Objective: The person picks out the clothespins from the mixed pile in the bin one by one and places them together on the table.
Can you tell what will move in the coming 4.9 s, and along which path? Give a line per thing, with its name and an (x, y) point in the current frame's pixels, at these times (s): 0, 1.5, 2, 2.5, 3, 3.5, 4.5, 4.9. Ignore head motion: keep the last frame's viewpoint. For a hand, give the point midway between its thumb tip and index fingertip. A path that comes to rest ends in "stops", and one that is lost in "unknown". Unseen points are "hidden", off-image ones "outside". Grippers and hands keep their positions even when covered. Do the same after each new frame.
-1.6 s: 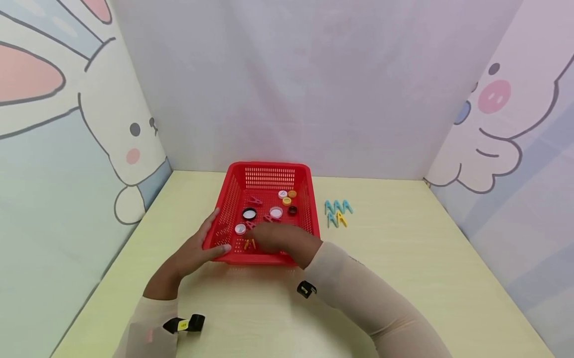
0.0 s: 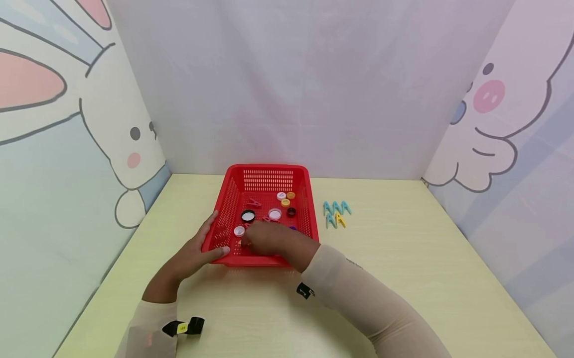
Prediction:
yellow clothespin: hidden (240, 228) (249, 207) (285, 191) (321, 192) (345, 195) (352, 212) (350, 216)
right hand: (243, 257) (242, 240) (250, 222) (286, 202) (323, 199) (347, 201) (353, 217) (351, 221)

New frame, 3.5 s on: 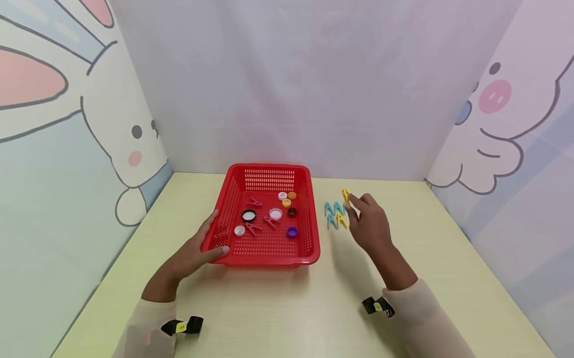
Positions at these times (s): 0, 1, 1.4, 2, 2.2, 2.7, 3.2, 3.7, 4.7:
yellow clothespin: (346, 196) (353, 213) (352, 217) stops
right hand: (349, 202) (355, 218) (352, 222) (352, 226) (353, 226) (355, 223) (353, 216) (344, 211) (291, 226)

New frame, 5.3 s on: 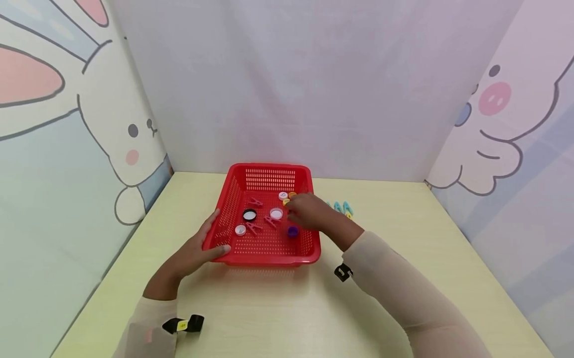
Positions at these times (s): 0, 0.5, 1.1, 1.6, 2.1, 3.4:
right hand: (284, 221) (278, 231) (275, 234) (274, 235) (274, 239) unknown

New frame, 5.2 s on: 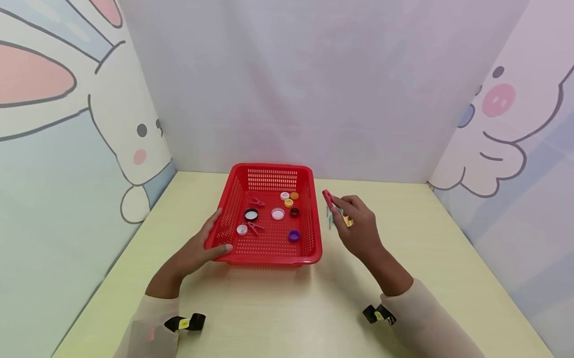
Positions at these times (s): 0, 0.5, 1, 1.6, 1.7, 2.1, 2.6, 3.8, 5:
red clothespin: (327, 198) (345, 206) (340, 214) (337, 228) (336, 230) (336, 233) (337, 234) (337, 231) hidden
right hand: (332, 206) (348, 211) (342, 220) (336, 234) (335, 235) (334, 240) (334, 241) (323, 226) (275, 237)

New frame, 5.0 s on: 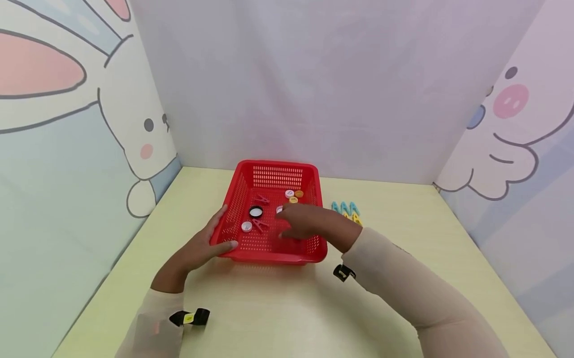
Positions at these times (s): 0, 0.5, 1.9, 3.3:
right hand: (280, 236) (270, 235) (255, 214) unknown

